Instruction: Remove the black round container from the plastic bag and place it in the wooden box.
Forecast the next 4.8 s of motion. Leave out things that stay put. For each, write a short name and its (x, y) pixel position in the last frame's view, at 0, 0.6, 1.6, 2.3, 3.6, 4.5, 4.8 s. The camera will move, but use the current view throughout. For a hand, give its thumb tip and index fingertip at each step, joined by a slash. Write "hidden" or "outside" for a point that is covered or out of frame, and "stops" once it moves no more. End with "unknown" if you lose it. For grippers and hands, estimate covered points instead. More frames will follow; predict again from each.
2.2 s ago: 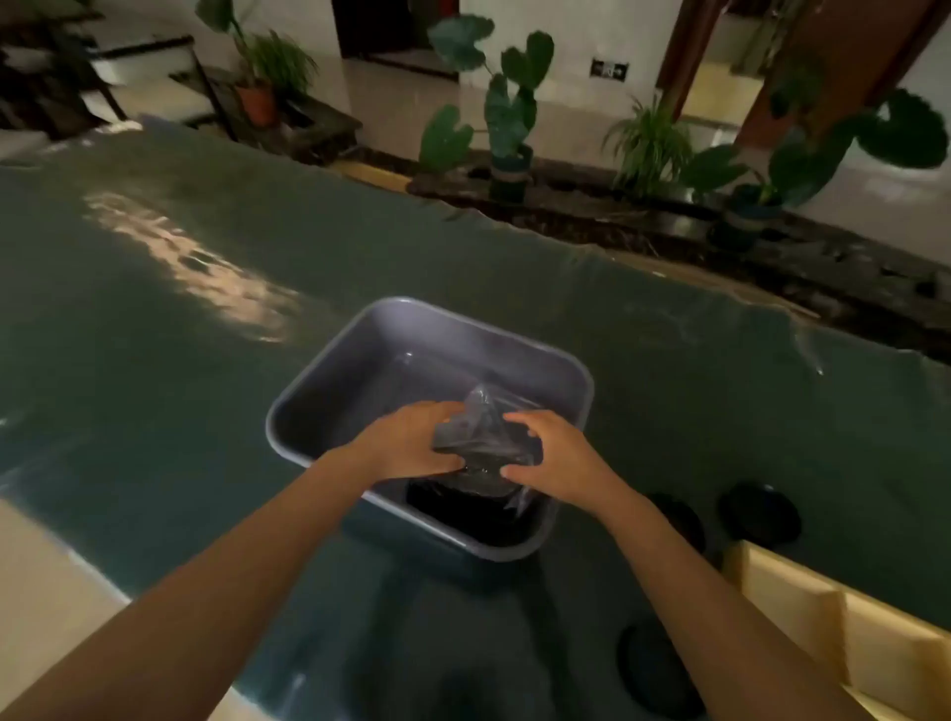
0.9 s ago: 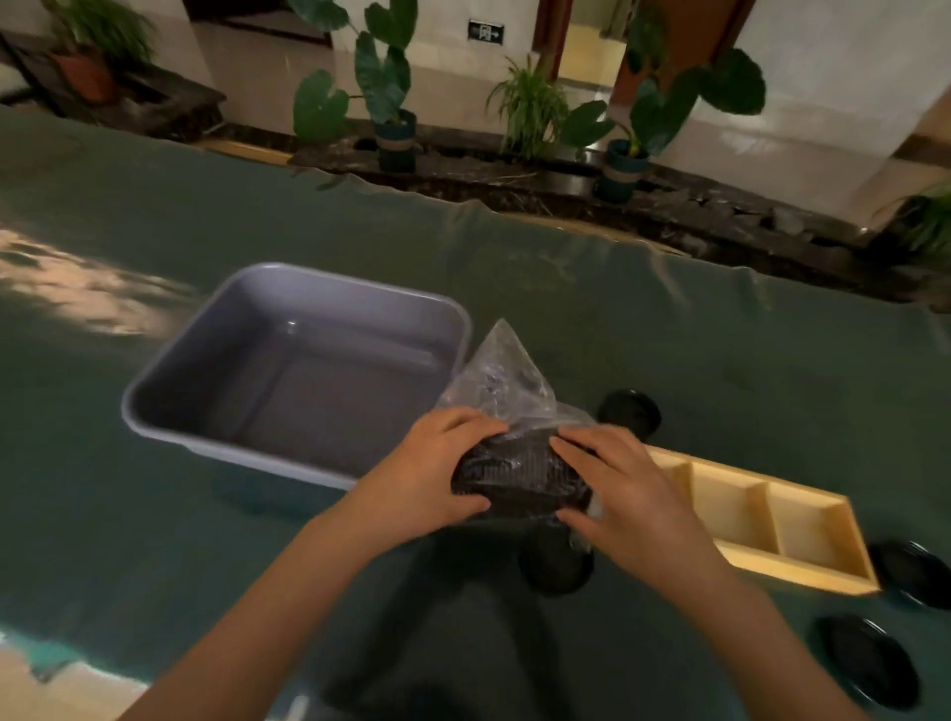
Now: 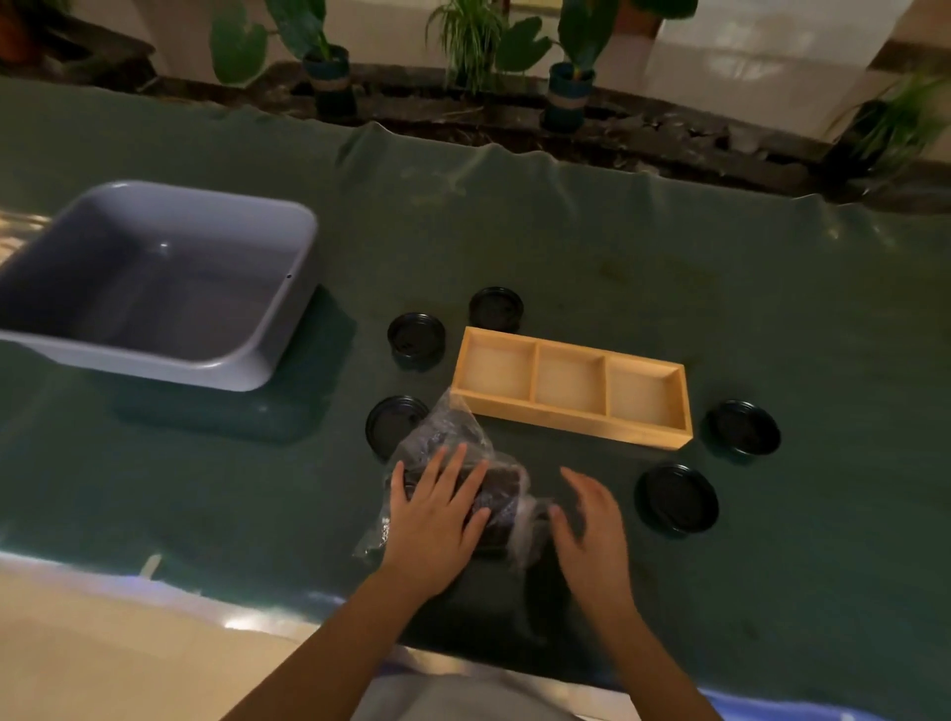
clear plastic bag: (458, 483) (501, 490) (522, 500) (520, 496) (525, 498) (520, 486) (522, 489)
stack of black round lids: hidden hidden hidden (498, 524) (709, 388) (499, 363) (489, 367)
left hand: (481, 507)/(478, 466) (482, 510)/(478, 468) (464, 502)/(471, 454) (453, 506)/(454, 466) (451, 493)/(446, 455) (454, 488)/(451, 447) (454, 488)/(451, 448)
right hand: (550, 511)/(559, 472) (637, 493)/(637, 479) (569, 529)/(547, 496) (491, 493)/(497, 492) (725, 416)/(737, 370) (506, 354)/(518, 338) (500, 356)/(511, 329)

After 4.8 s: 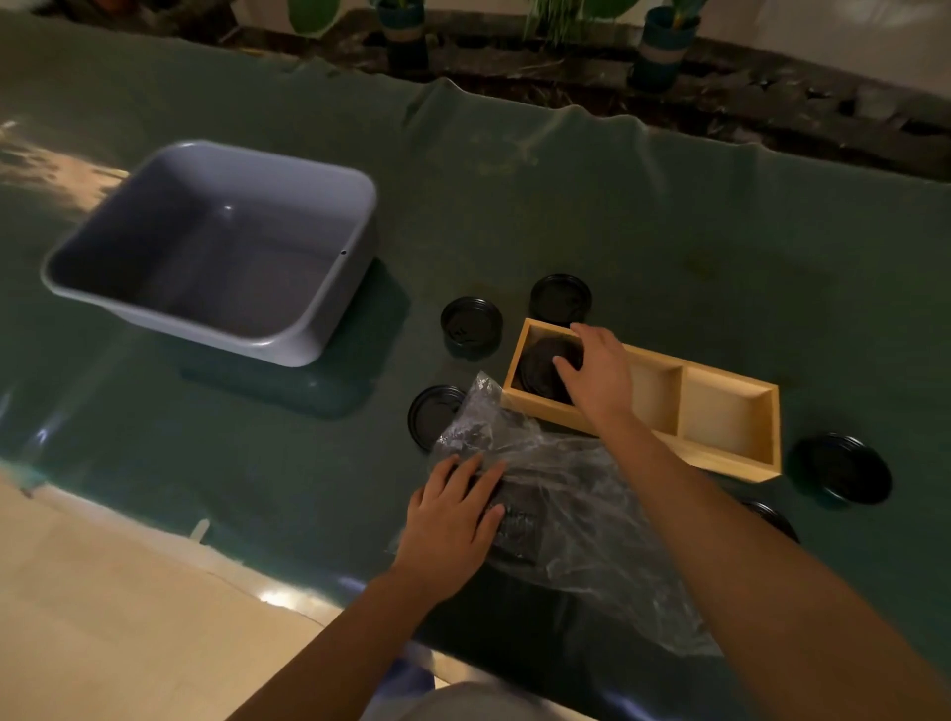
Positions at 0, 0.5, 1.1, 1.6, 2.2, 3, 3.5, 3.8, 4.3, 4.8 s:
clear plastic bag: (572, 513) (584, 523) (572, 524) (562, 526) (567, 538) (574, 519) (597, 526) stops
stack of black round lids: hidden hidden hidden (525, 540) (548, 546) (873, 478) (651, 373) (636, 385) (633, 388) (641, 392)
left hand: (497, 501)/(498, 455) (488, 505)/(498, 455) (474, 503)/(485, 450) (468, 516)/(479, 462) (470, 509)/(478, 460) (467, 498)/(470, 454) (472, 504)/(474, 454) (472, 511)/(473, 457) (474, 508)/(477, 456) (475, 502)/(476, 447)
right hand: (560, 355)/(576, 326) (645, 395)/(639, 378) (567, 524)/(561, 510) (508, 508)/(511, 499) (542, 531)/(550, 496) (870, 508)/(938, 457) (646, 374)/(665, 358) (639, 382)/(661, 372) (634, 410)/(638, 371) (753, 467)/(747, 451)

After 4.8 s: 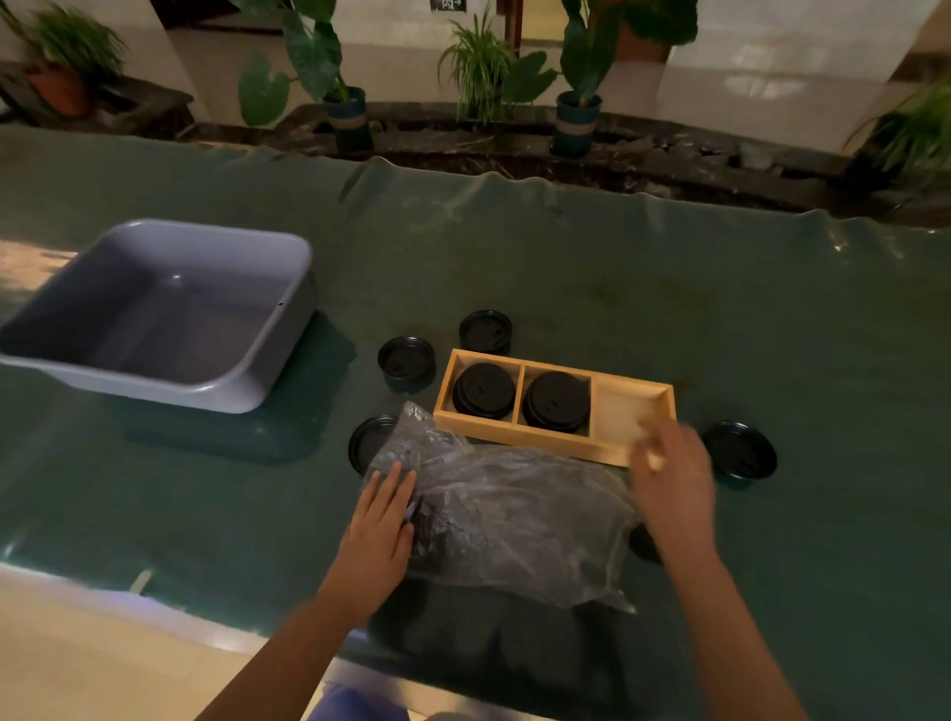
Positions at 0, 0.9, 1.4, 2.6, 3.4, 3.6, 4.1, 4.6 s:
clear plastic bag: (508, 517) (498, 509) (507, 517) (471, 521) (482, 534) stops
tall stack of black round lids: (428, 528) (417, 522) (441, 521) (563, 555) (669, 418) (627, 392) (655, 395) (647, 400)
left hand: (409, 513)/(406, 462) (387, 523)/(367, 478) (395, 519)/(393, 515) (515, 604)/(503, 497) (538, 377)/(530, 347) (604, 358)/(605, 351) (633, 379)/(636, 382) (629, 381)/(613, 393)
right hand: (640, 447)/(634, 434) (442, 497)/(437, 501) (432, 486)/(442, 482) (568, 559)/(576, 530) (717, 443)/(684, 422) (659, 407)/(642, 393) (686, 392)/(671, 394) (676, 380)/(664, 410)

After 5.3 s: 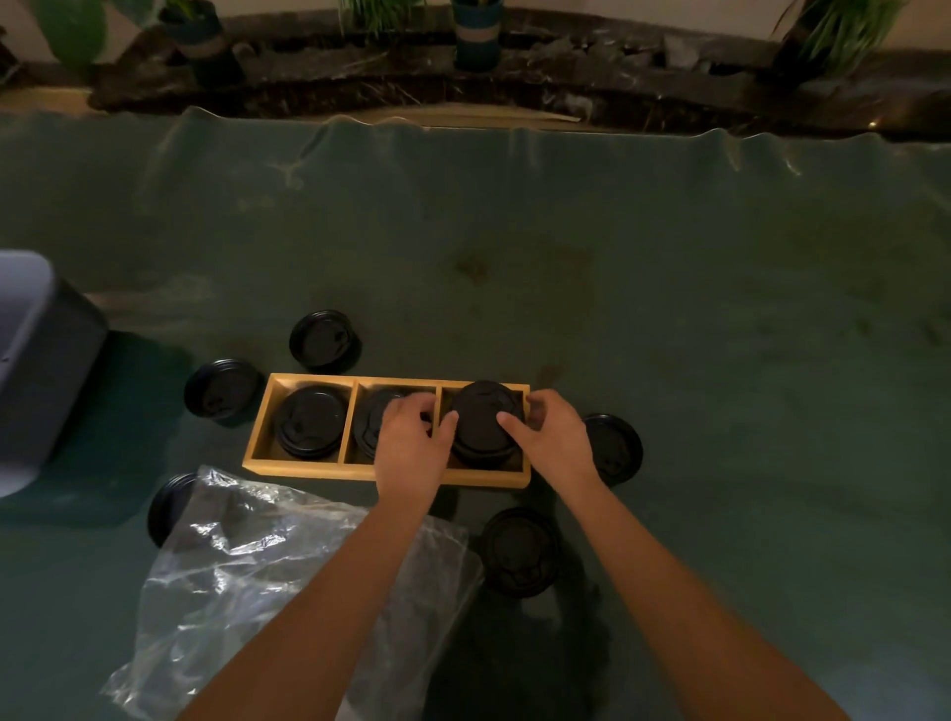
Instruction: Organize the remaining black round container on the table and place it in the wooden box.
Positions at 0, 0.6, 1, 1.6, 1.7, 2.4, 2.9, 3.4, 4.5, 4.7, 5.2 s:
black round lid: (612, 447) (600, 452) (621, 436) (393, 492) (319, 500) outside (85, 492) hidden hidden hidden hidden
black round lid: (520, 551) (524, 559) (562, 504) hidden hidden hidden hidden hidden hidden hidden hidden
black round lid: (180, 511) (180, 511) (180, 511) (180, 511) (180, 511) (171, 514) (98, 433) (67, 471) hidden hidden hidden
black round lid: (223, 389) (223, 389) (223, 389) (223, 389) (223, 389) (223, 389) (223, 389) (223, 389) (189, 456) (200, 454) (215, 431)
black round lid: (322, 340) (322, 340) (322, 340) (322, 340) (322, 340) (322, 340) (322, 340) (322, 340) (311, 339) (341, 339) (251, 336)
left hand: (456, 413)/(448, 411) (494, 531)/(487, 528) (523, 494)/(515, 500) (339, 492)/(346, 450) (271, 500)/(281, 453) outside (64, 490)/(74, 463) (82, 482)/(70, 451) (117, 467)/(99, 437) (125, 466)/(114, 435) (136, 437)/(136, 409)
right hand: (509, 408)/(531, 396) (638, 461)/(639, 450) (642, 439)/(650, 445) (436, 472)/(412, 440) (377, 468)/(349, 428) (197, 469)/(197, 461) (161, 411)/(161, 398) (225, 366)/(241, 337) (291, 337)/(314, 309) (332, 346)/(359, 312) (265, 354)/(259, 318)

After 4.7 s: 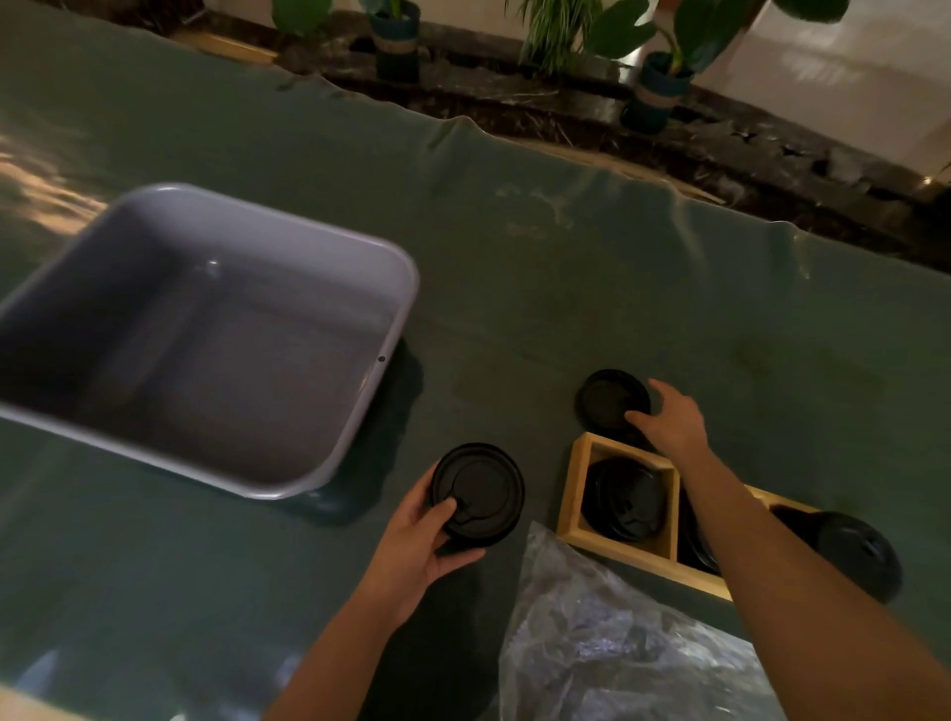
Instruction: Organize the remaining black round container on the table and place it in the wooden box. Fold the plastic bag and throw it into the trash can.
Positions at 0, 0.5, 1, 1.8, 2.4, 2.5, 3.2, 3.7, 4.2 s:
clear plastic bag: (617, 647) (617, 647) (617, 647) (617, 647) (617, 647) (617, 647) outside (766, 694) (782, 606)
black round lid: (477, 494) (505, 475) hidden hidden hidden hidden hidden hidden hidden
black round lid: (614, 403) (595, 396) (610, 528) (660, 571) (643, 498) (641, 496) (655, 520) stops
left hand: (455, 503)/(453, 467) (496, 482)/(491, 449) (586, 543)/(572, 482) (627, 555)/(615, 519) (608, 479)/(598, 473) (609, 474)/(592, 461) outside (536, 510)/(549, 573) (769, 540)/(718, 456)
right hand: (626, 415)/(651, 384) (625, 425)/(626, 385) (672, 538)/(656, 484) (678, 574)/(686, 538) (655, 485)/(658, 478) (651, 481)/(658, 467) (728, 654)/(720, 672) (933, 669)/(941, 692) outside

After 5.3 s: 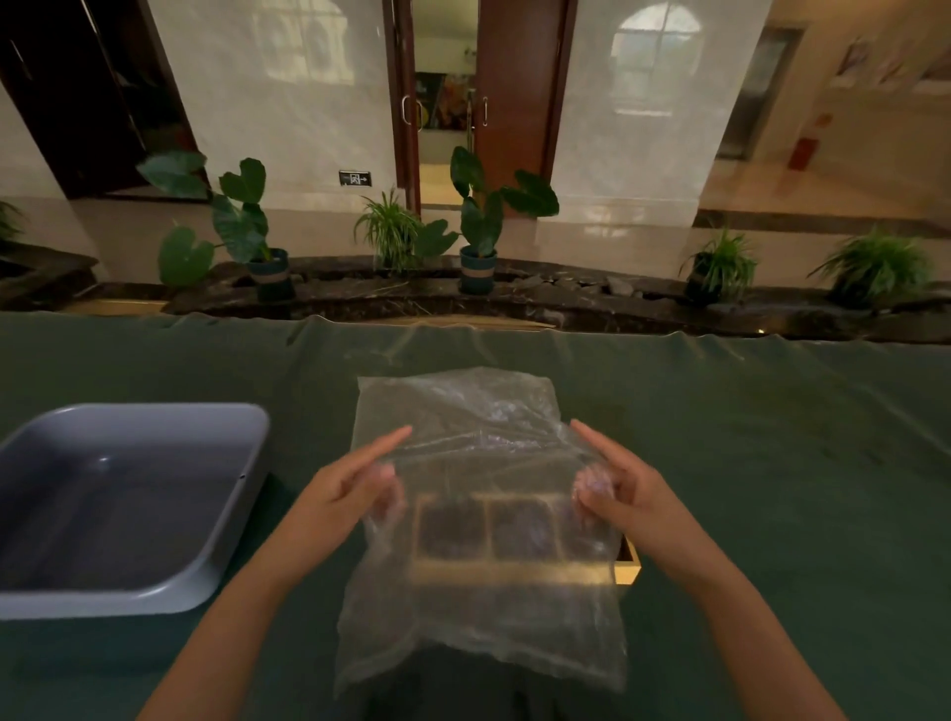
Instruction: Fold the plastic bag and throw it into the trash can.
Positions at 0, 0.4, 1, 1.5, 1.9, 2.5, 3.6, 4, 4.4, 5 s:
clear plastic bag: (483, 520) (471, 455) (472, 528) (454, 531) (456, 522) (438, 551) (434, 530) (431, 515) (424, 508) (470, 540)
left hand: (400, 472)/(406, 414) (374, 478)/(387, 448) (446, 503)/(334, 406) (376, 514)/(331, 437) (387, 520)/(383, 449) (384, 525)/(390, 521) (386, 532)/(359, 527) (393, 525)/(383, 442) (382, 539)/(388, 486) (444, 547)/(436, 511)
right hand: (573, 495)/(570, 416) (578, 470)/(574, 454) (497, 491)/(475, 472) (509, 487)/(536, 446) (503, 535)/(494, 457) (487, 568)/(471, 510) (479, 514)/(489, 476) (474, 520)/(455, 464) (467, 510)/(461, 480) (511, 546)/(507, 510)

